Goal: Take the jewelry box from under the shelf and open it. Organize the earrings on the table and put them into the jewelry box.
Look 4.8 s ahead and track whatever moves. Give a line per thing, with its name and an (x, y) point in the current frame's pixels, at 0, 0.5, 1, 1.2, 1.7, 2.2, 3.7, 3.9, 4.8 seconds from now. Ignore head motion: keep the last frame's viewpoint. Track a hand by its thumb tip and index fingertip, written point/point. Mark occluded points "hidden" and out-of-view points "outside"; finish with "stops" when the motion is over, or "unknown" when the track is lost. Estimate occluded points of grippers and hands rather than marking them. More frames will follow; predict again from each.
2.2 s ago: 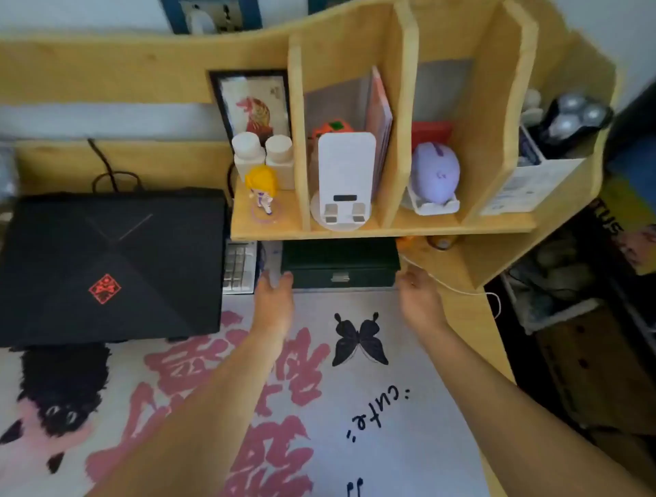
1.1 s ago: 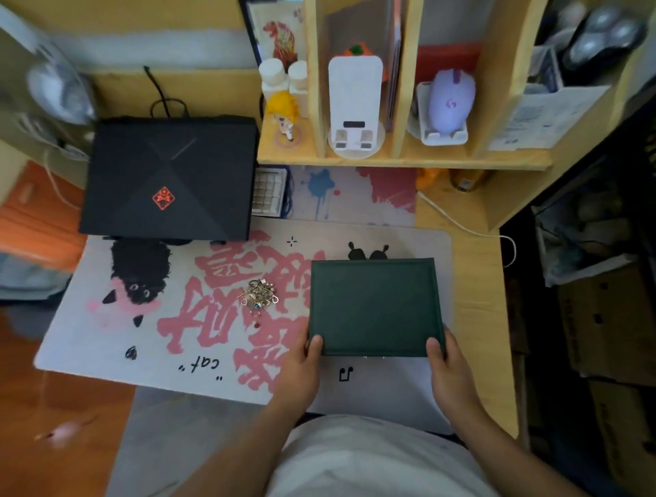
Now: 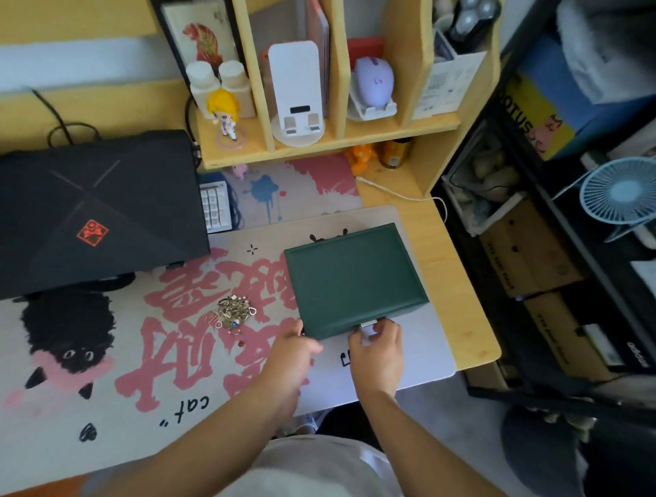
green jewelry box: (355, 282) (351, 271) (344, 256) (339, 250) (342, 236) stops
pile of gold and silver jewelry: (235, 313) (235, 313) (235, 313) (235, 313) (235, 313) (235, 313) (236, 320) (234, 320) (242, 337)
red bead earring: (241, 343) (241, 343) (241, 343) (241, 343) (241, 343) (241, 343) (241, 343) (241, 343) (188, 359)
left hand: (319, 347)/(307, 318) (277, 235)/(272, 209) (283, 202)/(261, 174) (281, 218)/(267, 187) (225, 341)/(222, 317) (214, 289)/(224, 280) (204, 340)/(210, 317) (178, 362)/(186, 348) (187, 359)/(189, 356)
right hand: (357, 332)/(372, 329) (422, 310)/(427, 303) (405, 273)/(399, 289) (406, 259)/(401, 273) (382, 245)/(381, 232) (294, 245)/(297, 244) (277, 310)/(248, 304) (270, 311)/(246, 313) (257, 310)/(239, 316)

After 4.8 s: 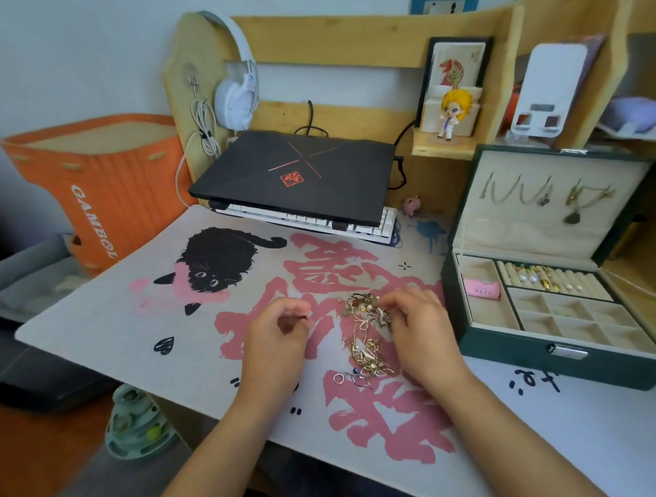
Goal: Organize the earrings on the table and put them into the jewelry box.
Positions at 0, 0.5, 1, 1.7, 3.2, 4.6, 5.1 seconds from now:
red bead earring: (305, 318) (296, 313) (301, 319) (411, 331) (466, 352) hidden (518, 307)
red bead earring: hidden hidden (368, 262) (550, 304) (500, 358) hidden (520, 307)
left hand: (304, 318)/(312, 309) (302, 321)/(299, 302) (298, 326)/(302, 312) (413, 332)/(421, 327) (487, 344)/(487, 328) (310, 305)/(330, 294) (345, 305)/(349, 303)
right hand: (400, 311)/(377, 307) (364, 299)/(342, 298) (376, 257)/(365, 261) (557, 299)/(539, 294) (495, 341)/(493, 342) (528, 283)/(514, 271) (379, 292)/(370, 289)

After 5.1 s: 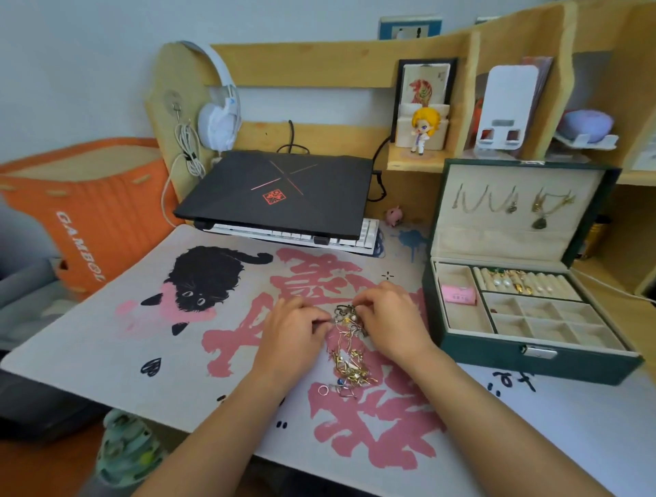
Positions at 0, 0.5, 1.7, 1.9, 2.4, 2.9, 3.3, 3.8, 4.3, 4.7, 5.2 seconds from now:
hoop earring with pale drop: hidden (312, 311) (306, 307) (308, 303) (358, 315) (462, 349) (497, 359) (510, 324) stops
hoop earring with pale drop: hidden hidden (360, 306) (357, 302) (365, 317) (469, 352) (503, 364) (514, 326) stops
left hand: (329, 318)/(333, 315) (307, 304)/(316, 295) (298, 303)/(304, 301) (306, 304)/(307, 293) (359, 314)/(362, 309) (462, 333)/(469, 332) (500, 348)/(502, 350) (374, 306)/(385, 308) (316, 304)/(328, 297) (284, 327)/(311, 316) (305, 316)/(325, 312)
right hand: (362, 303)/(353, 301) (359, 307)/(356, 309) (365, 298)/(359, 289) (357, 303)/(355, 286) (365, 307)/(358, 308) (474, 329)/(465, 333) (508, 341)/(498, 350) (512, 309)/(510, 315) (523, 294)/(517, 298) (379, 346)/(369, 323) (406, 340)/(387, 311)

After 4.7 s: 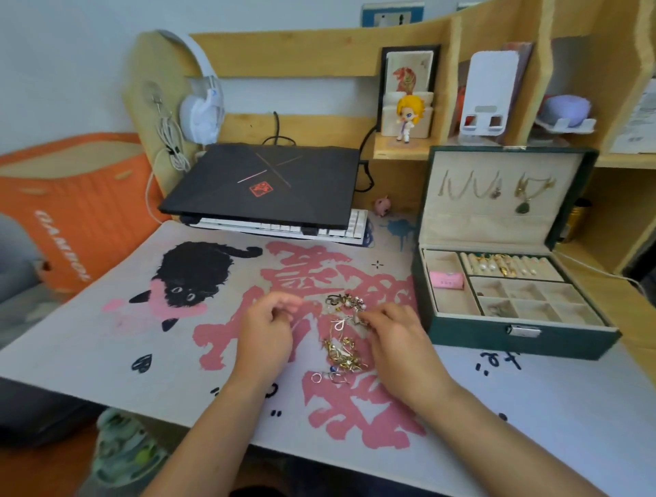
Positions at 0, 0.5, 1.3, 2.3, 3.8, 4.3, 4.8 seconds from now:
pearl earring with flower charm: hidden hidden (350, 302) (347, 280) (305, 285) (325, 291) (393, 326)
pearl earring with flower charm: hidden hidden hidden hidden (376, 279) (379, 306) (417, 337)
left hand: (275, 318)/(301, 306) (296, 307)/(315, 302) (345, 303)/(357, 301) (347, 274)/(358, 266) (301, 286)/(308, 273) (326, 302)/(328, 277) (389, 341)/(400, 308)
right hand: (369, 333)/(359, 311) (396, 326)/(376, 299) (395, 318)/(376, 301) (396, 319)/(377, 298) (380, 272)/(378, 271) (382, 299)/(374, 298) (414, 339)/(414, 326)

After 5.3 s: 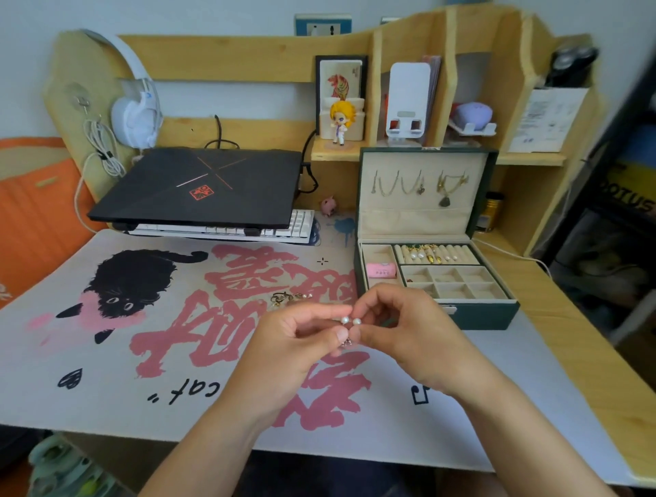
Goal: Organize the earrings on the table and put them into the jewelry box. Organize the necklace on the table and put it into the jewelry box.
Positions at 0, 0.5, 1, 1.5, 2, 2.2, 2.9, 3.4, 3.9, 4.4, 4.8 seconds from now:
pearl earring with flower charm: (344, 325) (407, 336) (413, 346) (438, 331) (461, 281) (453, 287) (450, 289) stops
pearl earring with flower charm: (355, 326) (415, 339) (421, 347) (444, 329) (465, 283) (457, 288) (454, 290) stops
thin chain strands with pearls: hidden hidden hidden hidden hidden hidden hidden (302, 295) (302, 295) (299, 296) (291, 275)
left hand: (343, 331)/(352, 305) (401, 348)/(424, 325) (415, 365)/(429, 301) (427, 351)/(437, 315) (381, 342)/(397, 345) (375, 339)/(392, 342) (316, 319)/(332, 316) (238, 311)/(258, 295) (225, 308)/(252, 284) (222, 294)/(242, 281) (241, 279)/(254, 259)
right hand: (347, 332)/(353, 323) (404, 346)/(407, 337) (411, 355)/(403, 336) (436, 330)/(440, 329) (456, 276)/(454, 274) (450, 284)/(448, 282) (380, 285)/(363, 284) (339, 360)/(316, 321) (332, 299)/(310, 278) (317, 296)/(304, 293) (299, 266)/(290, 269)

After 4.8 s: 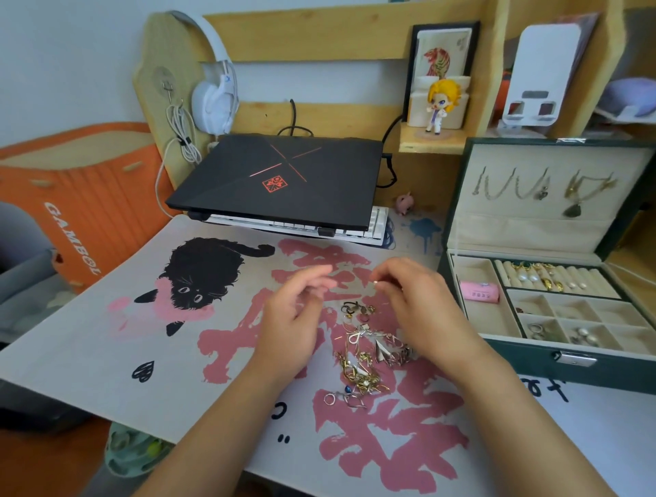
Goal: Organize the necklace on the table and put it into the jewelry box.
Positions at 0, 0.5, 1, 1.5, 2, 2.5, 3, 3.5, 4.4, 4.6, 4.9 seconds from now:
thin chain strands with pearls: (372, 290) (370, 288) (376, 277) (392, 271) (366, 288) (382, 268) (376, 270) (356, 280) (393, 263) (438, 252) (466, 249)
left hand: (313, 287)/(329, 266) (368, 302)/(379, 289) (354, 293)/(369, 291) (349, 293)/(362, 285) (373, 295)/(378, 305) (338, 283)/(360, 301) (326, 276)/(345, 276) (309, 271)/(326, 275) (416, 225)/(425, 228) (449, 210)/(459, 214) (491, 216)/(498, 217)
right hand: (381, 280)/(371, 282) (378, 274)/(372, 272) (393, 260)/(387, 258) (400, 258)/(392, 255) (374, 280)/(363, 279) (422, 245)/(417, 244) (411, 261)/(410, 261) (385, 284)/(386, 281) (416, 268)/(406, 233) (452, 236)/(435, 224) (502, 228)/(491, 230)

